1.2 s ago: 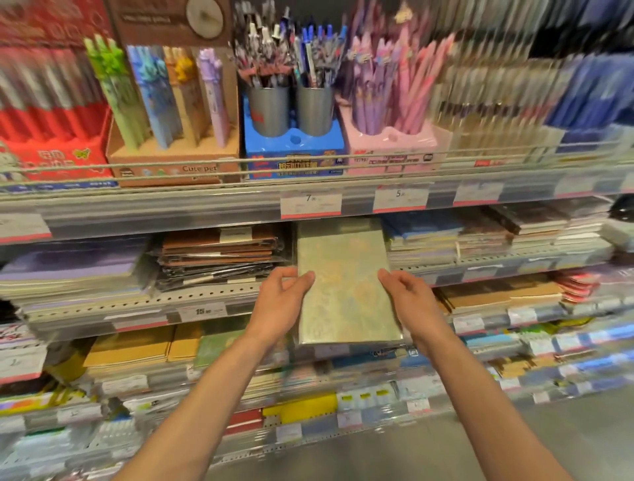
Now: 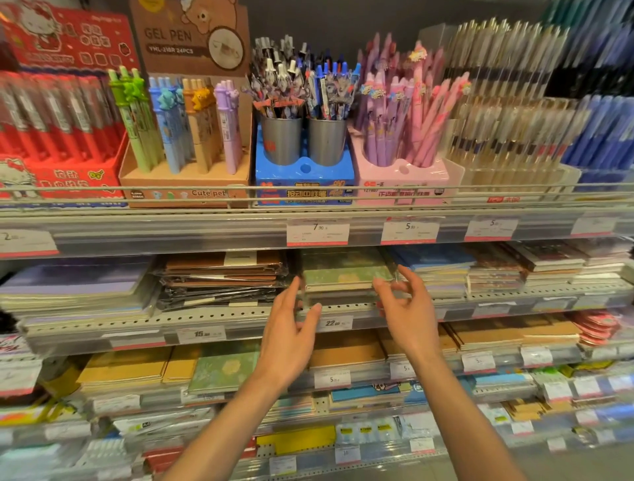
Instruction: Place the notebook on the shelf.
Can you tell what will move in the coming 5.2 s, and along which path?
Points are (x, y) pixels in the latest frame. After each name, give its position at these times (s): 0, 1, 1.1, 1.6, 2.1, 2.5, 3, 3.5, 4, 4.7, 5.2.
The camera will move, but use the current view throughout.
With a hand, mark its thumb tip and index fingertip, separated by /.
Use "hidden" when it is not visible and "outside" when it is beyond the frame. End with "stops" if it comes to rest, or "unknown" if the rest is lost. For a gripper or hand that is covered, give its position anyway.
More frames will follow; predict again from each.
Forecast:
green floral notebook in plastic wrap: (226, 366) (226, 366) (226, 366) (226, 366) (226, 366) (219, 368) (223, 378) (228, 394) (251, 414) (382, 391) (381, 321)
left hand: (319, 302)/(298, 272) (316, 273)/(316, 276) (320, 275)/(310, 271) (294, 349)/(286, 318) (190, 405)/(196, 388) (180, 378)/(186, 368) (191, 379)/(186, 381) (205, 371)/(206, 371) (222, 406)/(228, 397) (353, 394)/(350, 386) (341, 317)/(342, 308)
right hand: (379, 278)/(399, 263) (365, 268)/(378, 263) (366, 267)/(380, 262) (356, 355)/(375, 332) (306, 408)/(318, 402) (253, 372)/(267, 371) (261, 394)/(265, 377) (256, 402)/(260, 398) (287, 432)/(293, 422) (419, 411)/(420, 396) (420, 314)/(420, 301)

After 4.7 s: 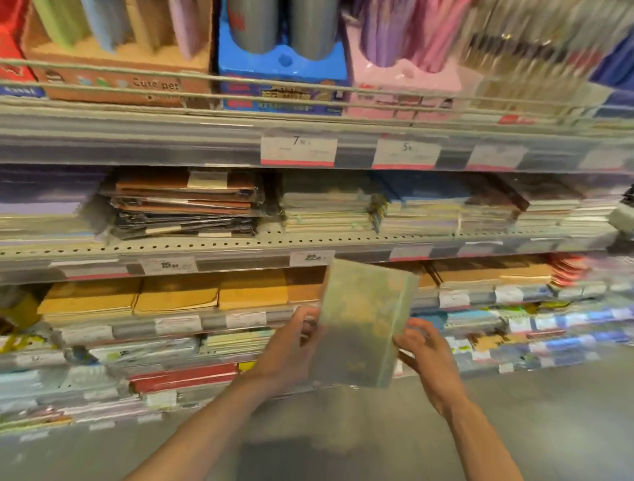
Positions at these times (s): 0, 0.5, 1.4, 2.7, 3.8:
green floral notebook in plastic wrap: (362, 323) (365, 253) (345, 194) (327, 184) (332, 184)
left hand: (332, 325)/(330, 318) (323, 248)/(324, 238) (304, 188)/(293, 174) (306, 193)/(295, 190) (311, 194)/(297, 186)
right hand: (396, 341)/(398, 328) (408, 248)/(409, 235) (386, 206)/(392, 185) (353, 189)/(361, 182) (344, 202)/(364, 193)

